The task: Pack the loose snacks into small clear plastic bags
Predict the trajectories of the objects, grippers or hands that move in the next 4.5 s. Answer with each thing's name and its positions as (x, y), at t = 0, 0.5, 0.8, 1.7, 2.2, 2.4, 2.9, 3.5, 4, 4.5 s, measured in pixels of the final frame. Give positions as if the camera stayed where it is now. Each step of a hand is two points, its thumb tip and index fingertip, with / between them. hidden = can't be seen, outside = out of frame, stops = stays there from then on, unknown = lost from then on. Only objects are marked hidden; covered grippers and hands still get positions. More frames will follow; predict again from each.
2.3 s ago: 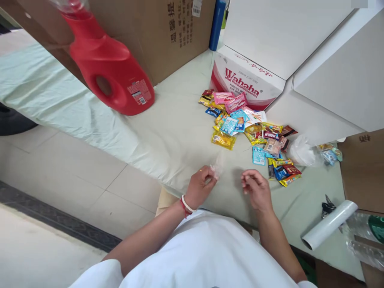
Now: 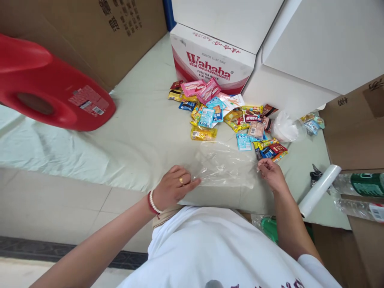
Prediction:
clear plastic bag: (226, 166) (212, 168) (211, 171) (216, 173) (217, 170) (216, 172) (218, 180) (214, 170) (216, 185) (216, 188)
pink snack packets: (201, 90) (201, 90) (201, 90) (203, 89) (186, 89) (188, 89) (202, 171) (205, 189) (207, 171) (208, 172)
left hand: (192, 184)/(202, 184) (170, 175)/(178, 176) (196, 184)/(194, 164) (191, 202)/(192, 170) (192, 202)/(192, 170) (191, 203)/(193, 170) (188, 200)/(189, 166) (190, 186)/(189, 160) (181, 190)/(186, 161) (191, 198)/(199, 192)
right hand: (257, 163)/(260, 164) (260, 163)/(257, 161) (232, 180)/(226, 169) (210, 89)/(211, 85) (186, 86)/(189, 82) (189, 98)/(190, 87) (207, 175)/(193, 158) (209, 196)/(199, 179) (213, 179)/(202, 162) (214, 179)/(203, 163)

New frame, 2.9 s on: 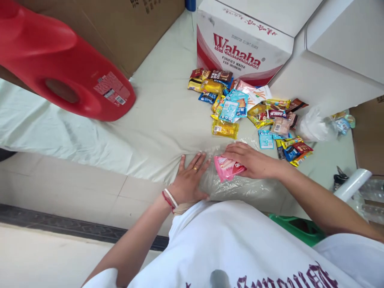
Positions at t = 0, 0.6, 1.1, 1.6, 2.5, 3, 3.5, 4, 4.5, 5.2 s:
clear plastic bag: (240, 178) (236, 168) (238, 184) (240, 188) (236, 184) (238, 179) (237, 172) (228, 164) stops
pink snack packets: (228, 168) (227, 186) (229, 168) (229, 168) (230, 169) (234, 167) (234, 167) (234, 167) (233, 166) (231, 163)
left hand: (209, 195)/(210, 161) (211, 181)/(210, 154) (202, 184)/(207, 156) (215, 194)/(221, 188) (200, 180)/(205, 170) (207, 198)/(219, 187) (219, 193)/(217, 188) (200, 170)/(198, 164) (217, 173)/(225, 166) (203, 160)/(204, 159)
right hand: (233, 173)/(219, 154) (231, 193)/(222, 175) (234, 176)/(225, 158) (234, 176)/(224, 159) (237, 175)/(224, 160) (259, 206)/(253, 195) (262, 169)/(256, 169) (252, 149)/(249, 144) (216, 142)/(216, 143) (228, 175)/(218, 171)

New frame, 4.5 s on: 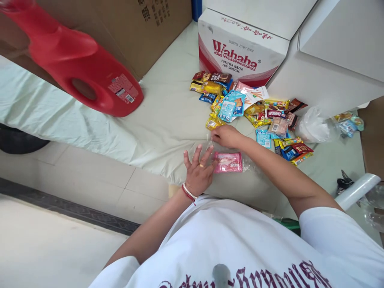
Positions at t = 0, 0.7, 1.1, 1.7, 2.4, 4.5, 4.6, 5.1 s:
clear plastic bag: (226, 161) (225, 161) (232, 160) (238, 164) (230, 163) (345, 120) (353, 125) (353, 125)
pink snack packets: (228, 162) (226, 160) (230, 161) (233, 164) (230, 163) (345, 120) (353, 125) (353, 125)
left hand: (211, 167)/(219, 162) (199, 155)/(200, 154) (224, 158)/(229, 160) (230, 167)/(230, 157) (231, 160)/(222, 154) (202, 166)/(202, 165) (201, 165)/(201, 165) (210, 167)/(210, 170)
right hand: (212, 138)/(213, 140) (221, 170)/(212, 166) (235, 166)/(224, 163) (254, 169)/(248, 169) (240, 165)/(234, 165) (352, 116)/(344, 116) (324, 127)/(327, 125) (315, 139)/(319, 139)

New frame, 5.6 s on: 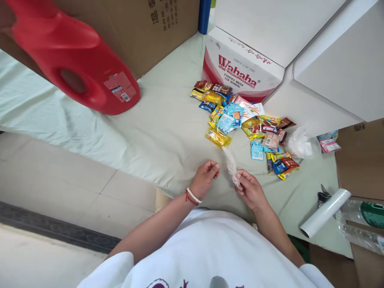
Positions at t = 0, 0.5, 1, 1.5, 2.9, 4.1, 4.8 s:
clear plastic bag: (232, 166) (236, 174) (232, 174) (245, 178) (226, 186) (220, 171) (220, 174)
left hand: (222, 164)/(218, 171) (231, 174)/(231, 175) (233, 176)/(229, 178) (219, 167)/(213, 172) (234, 162)/(228, 165) (201, 141)/(201, 147) (207, 169)/(205, 169)
right hand: (237, 175)/(237, 179) (240, 176)/(234, 173) (237, 174)/(234, 172) (260, 174)/(259, 172) (242, 187)/(230, 161) (249, 160)/(245, 160) unknown

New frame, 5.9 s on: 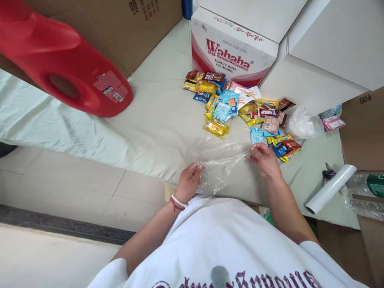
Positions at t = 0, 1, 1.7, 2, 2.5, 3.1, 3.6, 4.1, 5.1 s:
clear plastic bag: (222, 164) (233, 162) (227, 164) (227, 166) (224, 160) (223, 163) (224, 157) (226, 160) (233, 165)
yellow wrapped snack cake: (206, 87) (206, 87) (206, 87) (201, 87) (217, 159) (223, 163) (223, 163) (223, 162) (228, 163)
left hand: (204, 165)/(204, 168) (215, 175)/(217, 158) (208, 168)/(205, 149) (209, 170)/(204, 149) (207, 176)/(199, 151) (191, 178)/(196, 180) (182, 149)/(182, 143) (216, 157)/(214, 158) (228, 164)/(225, 166)
right hand: (249, 148)/(252, 149) (269, 158)/(268, 154) (242, 119)/(239, 118) (204, 92)/(205, 80) (225, 168)/(220, 155) (248, 191)/(243, 191) (246, 143)/(245, 136) (225, 150)/(219, 149) (244, 164)/(244, 158)

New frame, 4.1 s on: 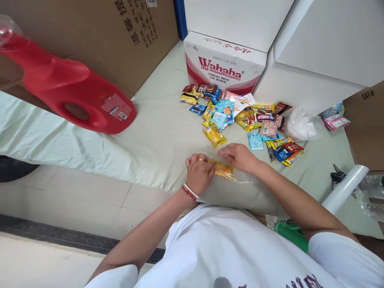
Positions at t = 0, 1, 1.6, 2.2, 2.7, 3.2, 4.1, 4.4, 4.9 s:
clear plastic bag: (224, 168) (233, 172) (224, 168) (349, 137) hidden hidden hidden hidden hidden
yellow wrapped snack cake: (223, 170) (227, 170) (224, 168) (349, 137) hidden hidden hidden hidden hidden
clear plastic bag: hidden hidden hidden hidden hidden hidden (326, 122) (244, 164) (222, 159)
left hand: (215, 165)/(213, 166) (227, 171)/(225, 173) (230, 181)/(226, 158) (191, 174)/(192, 170) (197, 174)/(199, 172) (197, 176)/(200, 173) (199, 176)/(201, 175) (237, 168)/(233, 163) (209, 159)/(206, 161)
right hand: (223, 157)/(218, 157) (243, 170)/(243, 164) (233, 167)/(223, 163) (347, 146)/(350, 141) (318, 115)/(320, 117) (297, 116)/(301, 115) (338, 121)/(341, 120) (254, 159)/(254, 156) (239, 170)/(235, 169)

